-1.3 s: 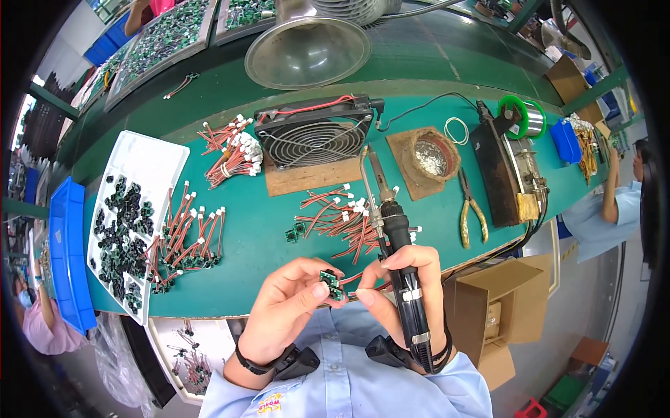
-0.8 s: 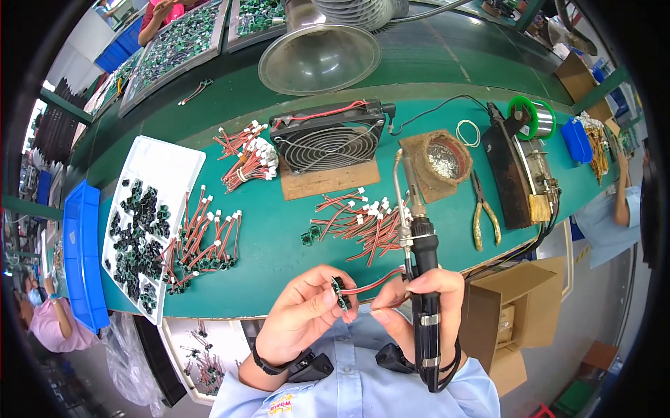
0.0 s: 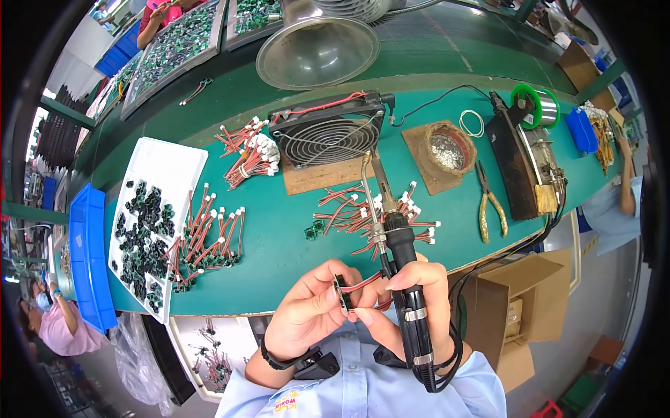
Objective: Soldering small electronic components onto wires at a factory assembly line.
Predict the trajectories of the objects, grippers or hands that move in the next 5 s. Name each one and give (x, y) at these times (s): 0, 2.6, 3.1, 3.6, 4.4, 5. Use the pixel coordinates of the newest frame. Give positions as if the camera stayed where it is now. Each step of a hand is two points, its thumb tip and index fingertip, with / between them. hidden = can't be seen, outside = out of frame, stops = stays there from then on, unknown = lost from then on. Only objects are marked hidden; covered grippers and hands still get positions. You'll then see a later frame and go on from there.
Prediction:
black soldering iron with solder feed tube: (401, 249) (389, 255) (392, 255) (386, 255) (414, 244) (469, 255)
small green circuit board with a lead attached: (341, 295) (338, 301) (339, 301) (339, 301) (347, 292) (320, 272)
red and black lead with white plug: (381, 305) (376, 314) (379, 314) (376, 313) (393, 292) (369, 271)
left hand: (327, 289)/(346, 284) (329, 300)/(342, 293) (330, 298)/(343, 292) (327, 298)/(340, 292) (342, 299)/(342, 282) (310, 274)/(318, 263)
right hand: (360, 310)/(393, 282) (351, 321)/(382, 293) (354, 320)/(382, 292) (354, 320)/(378, 291) (366, 311)/(398, 267) (449, 328)/(477, 257)

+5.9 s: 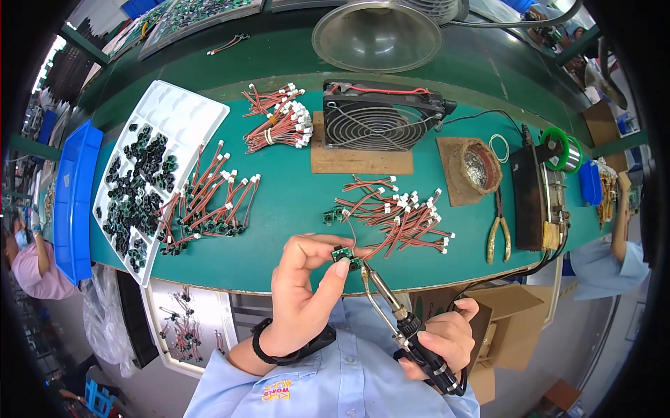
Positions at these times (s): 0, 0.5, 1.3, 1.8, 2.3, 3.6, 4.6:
black soldering iron with solder feed tube: (415, 334) (415, 335) (418, 336) (417, 335) (418, 335) (420, 342) (476, 269)
small green circuit board with a lead attached: (347, 258) (346, 258) (343, 257) (347, 261) (348, 262) (346, 263) (225, 214)
red and black lead with white plug: (381, 247) (382, 247) (378, 245) (384, 248) (385, 249) (386, 253) (261, 196)
left hand: (340, 264)/(331, 257) (340, 265)/(333, 257) (336, 264)/(329, 256) (341, 268)/(334, 259) (344, 269)/(336, 260) (344, 272)/(335, 261) (219, 217)/(225, 214)
right hand: (394, 359)/(418, 336) (396, 357)/(416, 336) (398, 359)/(418, 337) (399, 358)/(420, 337) (400, 358)/(419, 337) (407, 366)/(429, 341) (457, 279)/(477, 255)

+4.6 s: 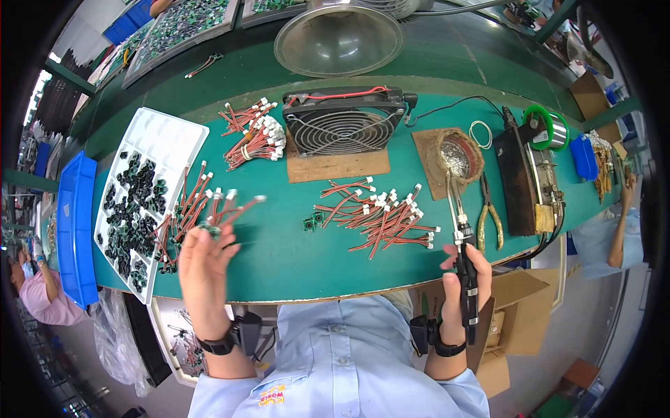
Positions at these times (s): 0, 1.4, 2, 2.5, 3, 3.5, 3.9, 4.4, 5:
black soldering iron with solder feed tube: (465, 261) (428, 252) (392, 281) (384, 279) (420, 261) (399, 249) (405, 254) (402, 264) (399, 267)
small green circuit board with a lead attached: (210, 231) (216, 251) stops
red and black lead with white plug: (241, 211) (242, 231) stops
small green circuit board: (313, 222) (308, 222) (351, 316) (350, 323) (344, 311) (352, 305) stops
red and black lead with white plug: hidden (399, 262) (367, 311) (379, 310) (392, 309) (381, 304) (384, 308) (378, 314) (379, 315)
left hand: (205, 235)/(211, 231) (308, 235)/(307, 222) (350, 328)/(353, 311) (345, 332)/(353, 319) (344, 318)/(349, 303) (341, 302)/(349, 290) (343, 307)/(358, 293) (341, 308)/(361, 294) (340, 309)/(355, 294)
right hand: (445, 274)/(464, 247) (401, 263)/(417, 255) (369, 316)/(376, 308) (372, 313)/(371, 296) (374, 311)/(400, 286) (360, 308)/(395, 274) (361, 313)/(396, 285) (361, 316)/(391, 296) (361, 318)/(391, 299)

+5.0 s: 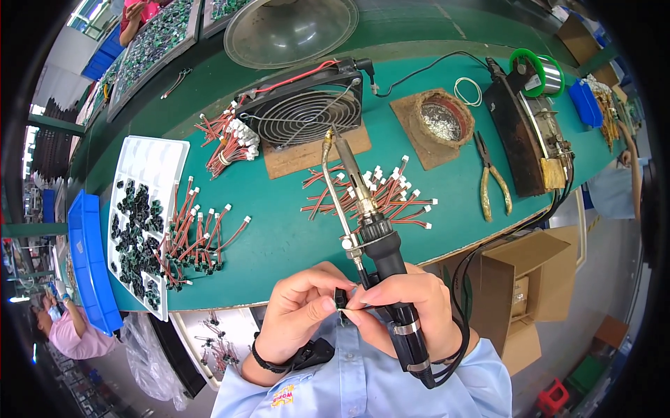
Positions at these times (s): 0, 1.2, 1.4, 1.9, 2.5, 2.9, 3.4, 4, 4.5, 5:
black soldering iron with solder feed tube: (384, 253) (378, 247) (399, 238) (429, 282) (402, 325) stops
small green circuit board: (341, 303) (345, 307) (342, 304) (323, 275) (315, 266) (316, 266) (312, 264) (317, 267) stops
red and black lead with white plug: (366, 307) (371, 302) (375, 291) (356, 245) (337, 232) (339, 232) (333, 228) (344, 232) stops
left hand: (330, 303)/(346, 285) (337, 311)/(341, 295) (338, 310)/(334, 298) (315, 278)/(310, 270) (312, 272)/(302, 267) (314, 272)/(304, 266) (310, 271)/(301, 265) (316, 275)/(304, 267) (318, 275)/(307, 268) unknown
right hand: (351, 311)/(374, 290) (362, 310)/(367, 278) (370, 299)/(379, 266) (414, 331)/(457, 279) (395, 347)/(401, 331) stops

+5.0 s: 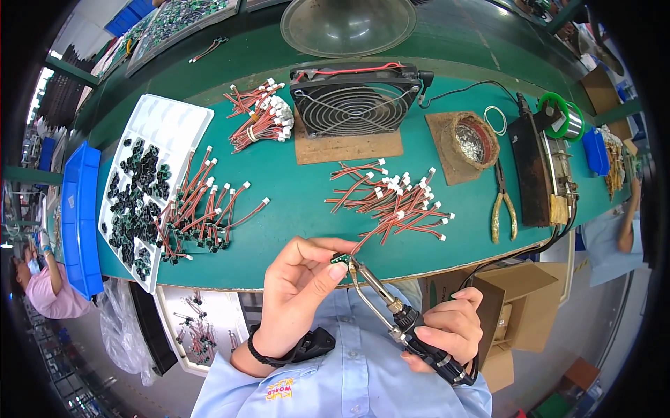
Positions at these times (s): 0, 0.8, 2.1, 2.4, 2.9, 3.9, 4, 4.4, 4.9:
black soldering iron with solder feed tube: (412, 326) (425, 330) (437, 335) (437, 335) (439, 334) (390, 223) (392, 221) (437, 226) (393, 264)
small green circuit board: (342, 261) (342, 262) (346, 295) (347, 296) (350, 296) (309, 285) (310, 283) (328, 257) (329, 250)
red and black lead with white plug: (375, 230) (375, 231) (381, 286) (381, 287) (383, 287) (341, 275) (340, 273) (360, 255) (355, 251)
red and black lead with white plug: hidden hidden hidden hidden hidden hidden hidden (401, 261) (367, 296)
right hand: (399, 349)/(413, 331) (410, 352)/(431, 330) (436, 369)/(446, 340) (434, 367)/(444, 338) (438, 368)/(448, 335) (397, 246)/(387, 238) (399, 244)/(388, 236) (396, 262)/(420, 251) (376, 303)/(376, 288)

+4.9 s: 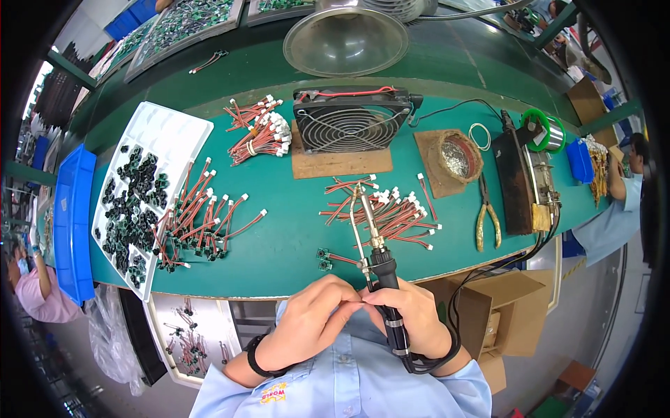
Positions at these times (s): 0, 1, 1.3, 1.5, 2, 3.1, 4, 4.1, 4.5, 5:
black soldering iron with solder feed tube: (385, 272) (419, 256) (427, 255) (414, 250) (397, 254) (392, 256) (391, 256) (391, 256) (390, 255) (403, 250)
small green circuit board: (325, 259) (344, 282) (352, 271) (349, 279) (351, 288) (352, 290) (351, 292) (352, 292) (357, 293) (351, 290)
red and black lead with white plug: (350, 260) (377, 275) (381, 264) (375, 272) (366, 283) (358, 289) (357, 291) (358, 291) (358, 294) (369, 280)
red and black lead with white plug: (361, 302) (400, 294) (400, 298) (385, 292) (381, 306) (379, 308) (378, 308) (379, 308) (381, 309) (384, 300)
left hand: (351, 305)/(351, 298) (344, 287)/(338, 274) (347, 277)/(345, 261) (345, 282)/(342, 263) (338, 287)/(350, 270) (337, 290)/(347, 276) (339, 291)/(345, 279) (339, 292)/(345, 279) (343, 293)/(349, 278) (340, 296)/(344, 283)
right hand: (370, 309)/(371, 293) (385, 298)/(411, 281) (388, 302)/(416, 284) (379, 296)/(403, 279) (363, 307)/(391, 287) (360, 310)/(387, 288) (363, 311)/(387, 290) (363, 311)/(387, 290) (366, 310)/(386, 293) (365, 306)/(394, 276)

